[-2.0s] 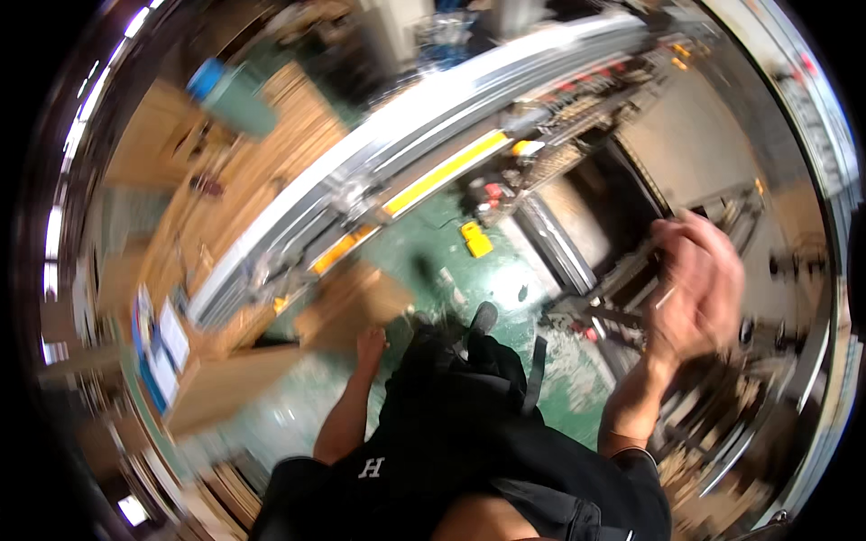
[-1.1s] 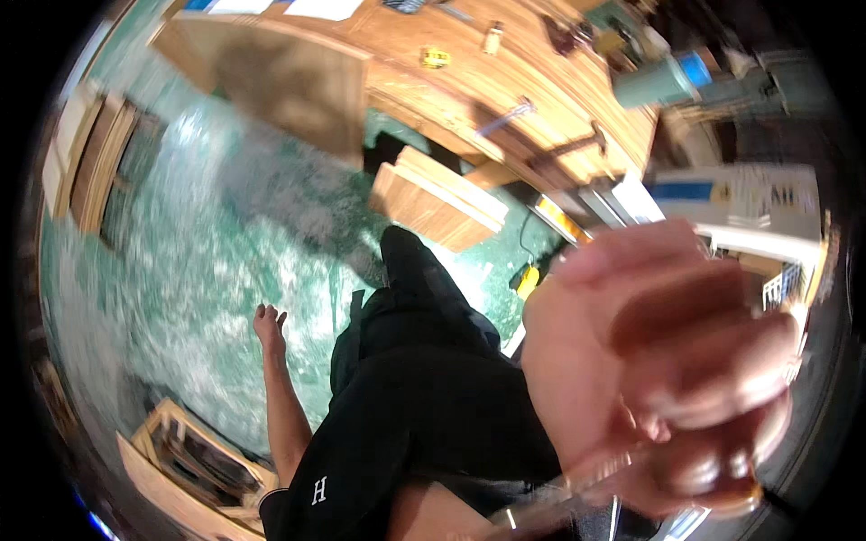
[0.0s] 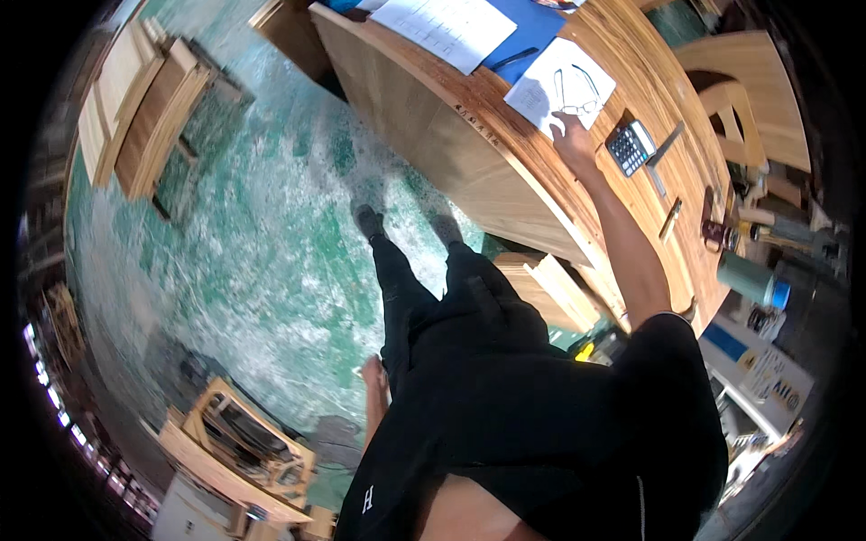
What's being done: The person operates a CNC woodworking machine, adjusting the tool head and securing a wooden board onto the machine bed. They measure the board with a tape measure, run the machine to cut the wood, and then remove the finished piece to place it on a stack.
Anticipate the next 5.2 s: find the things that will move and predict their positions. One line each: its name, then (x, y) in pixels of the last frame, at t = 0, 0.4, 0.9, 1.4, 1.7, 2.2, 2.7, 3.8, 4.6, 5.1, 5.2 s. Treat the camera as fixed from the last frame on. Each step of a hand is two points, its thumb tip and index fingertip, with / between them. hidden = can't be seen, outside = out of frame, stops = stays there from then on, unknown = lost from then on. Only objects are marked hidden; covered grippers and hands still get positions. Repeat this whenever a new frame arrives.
large wooden panel: (440, 156) (440, 156) (429, 145) (413, 161) (386, 201) (365, 228) (360, 231) (348, 227) (320, 246) (318, 257) (314, 253)
left hand: (373, 357)/(374, 358) (276, 270)/(273, 247) (293, 233)/(292, 225) (278, 230)/(281, 223) (250, 147)/(264, 150) (237, 192)/(243, 193) (238, 195)/(240, 193) (217, 119)/(220, 121) (242, 120)/(229, 112) (253, 122)/(230, 128) (246, 116)/(226, 118)
right hand: (556, 127)/(559, 117) (533, 209)/(554, 192) (525, 216)/(543, 203) (488, 255)/(501, 247) (445, 307)/(462, 298) (398, 350)/(422, 332) (402, 356)/(424, 331) (441, 360)/(436, 375) (427, 373)/(424, 390) (427, 345)/(417, 362) (427, 344)/(418, 359)

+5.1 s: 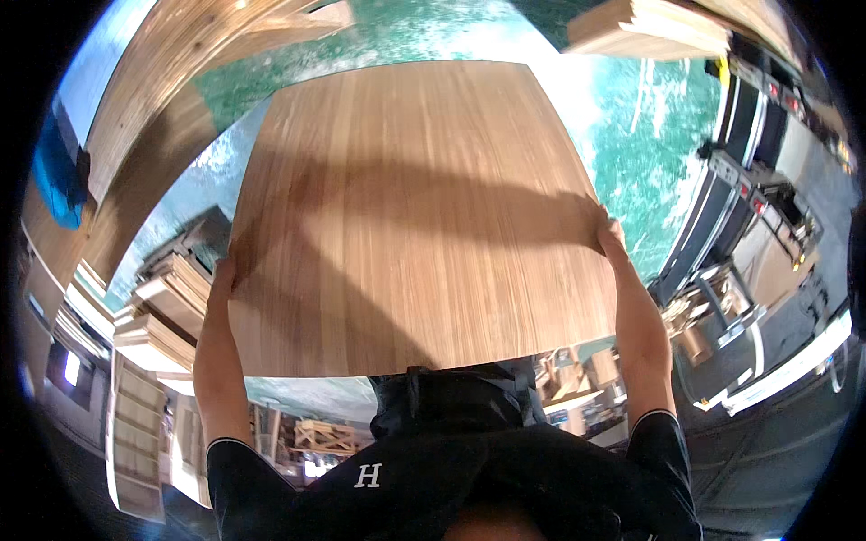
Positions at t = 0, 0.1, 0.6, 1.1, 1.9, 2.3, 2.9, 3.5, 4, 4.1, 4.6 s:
large wooden panel: (419, 216) (422, 226) (485, 297) (585, 327) (747, 345) (762, 307) (785, 305) (784, 282) (794, 303) (795, 300) (807, 281)
left hand: (231, 241)/(231, 264) (222, 250)/(219, 269) (257, 203)/(229, 216) (502, 170)/(452, 148) (769, 162)/(738, 135) (777, 214)/(757, 191) (770, 238)/(752, 224) (770, 251)/(757, 242) (779, 248)/(768, 233) (786, 238)/(776, 223) (791, 235)/(784, 228)
right hand: (600, 203)/(603, 222) (600, 202)/(602, 220) (605, 276)/(599, 281) (597, 361)/(584, 364) (707, 377)/(693, 370) (738, 341)/(726, 335) (756, 296)/(753, 296) (728, 302)/(723, 298) (727, 310)/(722, 300) (728, 311)/(721, 302) (726, 318)/(717, 311)

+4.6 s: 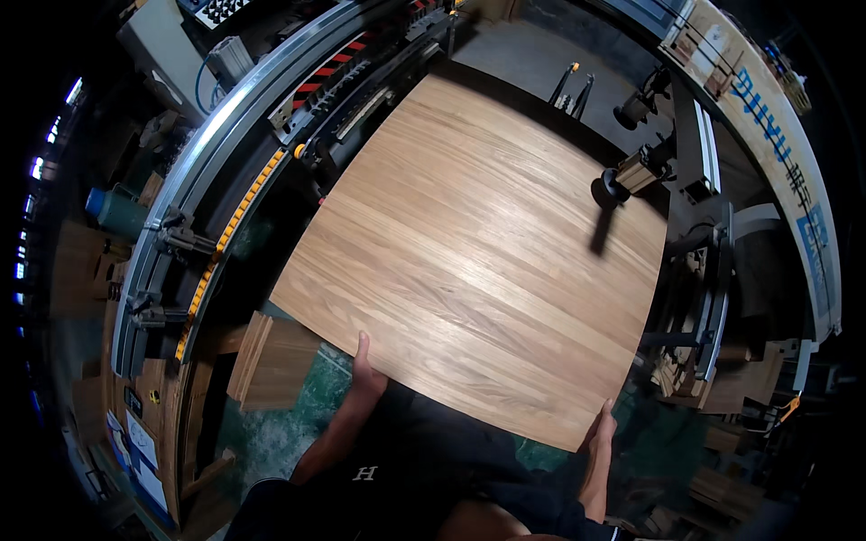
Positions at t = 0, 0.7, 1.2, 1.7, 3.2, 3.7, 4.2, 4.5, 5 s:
large wooden panel: (487, 257) (471, 146) (468, 121) (438, 139) hidden (462, 128) stops
yellow tape measure: (153, 396) (153, 396) hidden hidden (153, 401) (193, 433) (242, 443) (382, 441) (410, 508)
left hand: (362, 333)/(382, 325) (356, 191)/(365, 191) (351, 162)/(358, 167) (352, 174)/(360, 176) (409, 477)/(411, 479) (262, 479)/(266, 474) (254, 427)/(269, 426) (259, 353)/(271, 356) (418, 98)/(424, 113)
right hand: (609, 399)/(597, 404) (598, 283)/(587, 301) (589, 252)/(576, 271) (590, 240)/(576, 252) (164, 392)/(162, 375) (211, 428)/(201, 414) (257, 441)/(258, 427) (396, 433)/(395, 417) (432, 504)/(437, 505)

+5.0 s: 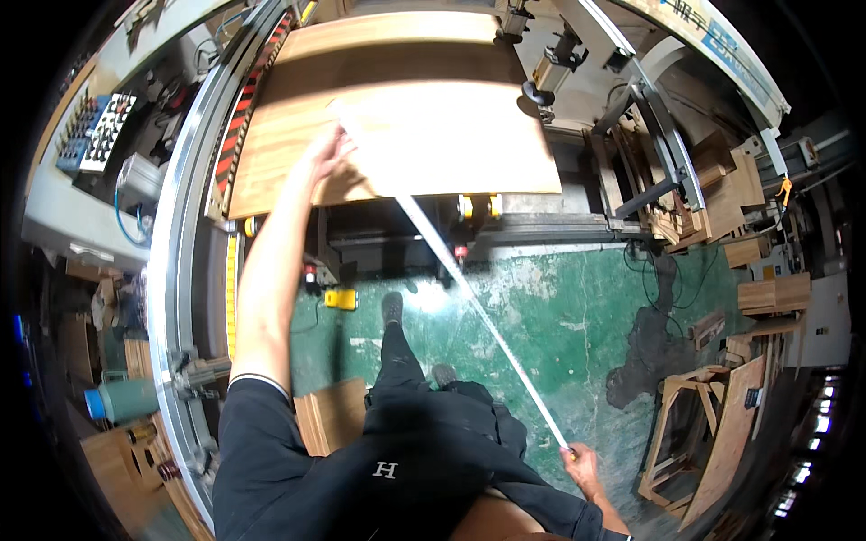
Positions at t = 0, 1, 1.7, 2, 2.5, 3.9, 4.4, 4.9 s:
yellow tape measure: (568, 453) (483, 232) (479, 233) (479, 232) (478, 230) (378, 395) (303, 506) hidden
left hand: (338, 115)/(351, 125) (411, 206)/(411, 177) (411, 206)/(408, 177) (411, 207)/(408, 178) (413, 209)/(410, 183) (378, 389)/(374, 387) (291, 515)/(300, 509) (385, 447)/(374, 445)
right hand: (564, 450)/(568, 448) (479, 227)/(488, 239) (477, 230)/(486, 239) (478, 231)/(486, 238) (473, 225)/(483, 234) (390, 336)/(392, 331) (480, 294)/(485, 294) (539, 279)/(545, 284)

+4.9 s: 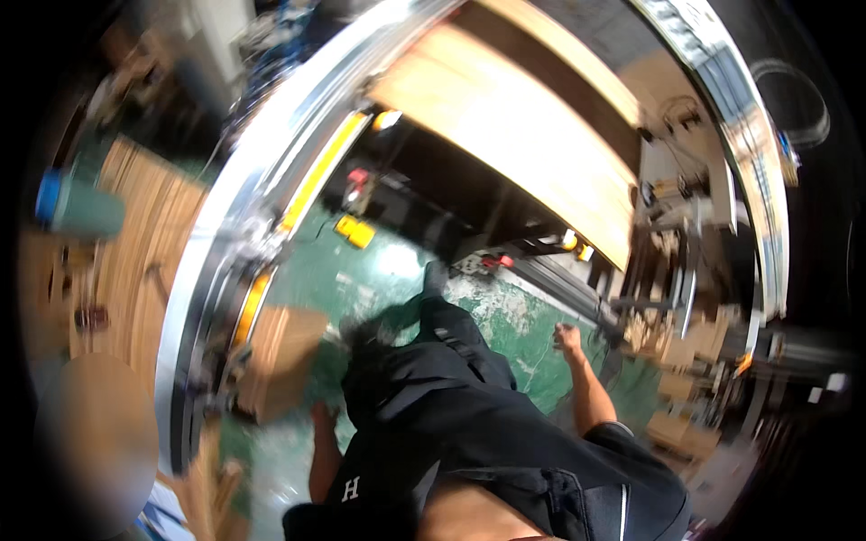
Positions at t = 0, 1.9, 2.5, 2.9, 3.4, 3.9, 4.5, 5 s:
large wooden panel: (528, 115) (563, 136) (542, 114) (543, 106) (540, 109) (512, 130) stops
left hand: (328, 401)/(315, 394) (470, 167)/(455, 170) (478, 170)/(460, 173) (462, 161)/(435, 164) (456, 156)/(434, 157) (420, 135)/(398, 149) (428, 126)/(401, 148) (425, 127)/(403, 136)
right hand: (555, 323)/(555, 329) (701, 164)/(696, 160) (731, 108)/(732, 103) (674, 35)/(673, 24) (667, 63)/(663, 55) (613, 251)/(611, 258) (617, 239)/(612, 256) (617, 238)/(612, 254)

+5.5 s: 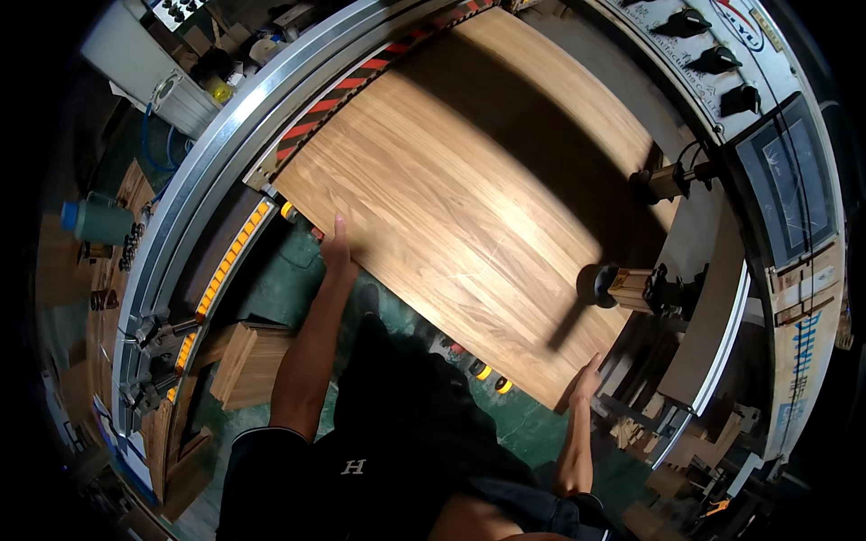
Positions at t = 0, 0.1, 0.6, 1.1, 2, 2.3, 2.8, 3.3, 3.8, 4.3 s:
left hand: (338, 217)/(343, 215) (338, 218)/(340, 219) (337, 215)/(342, 219) (343, 212)/(341, 208) (337, 207)/(323, 211) (336, 208)/(318, 216) (338, 206)/(320, 210) (342, 200)/(334, 213) stops

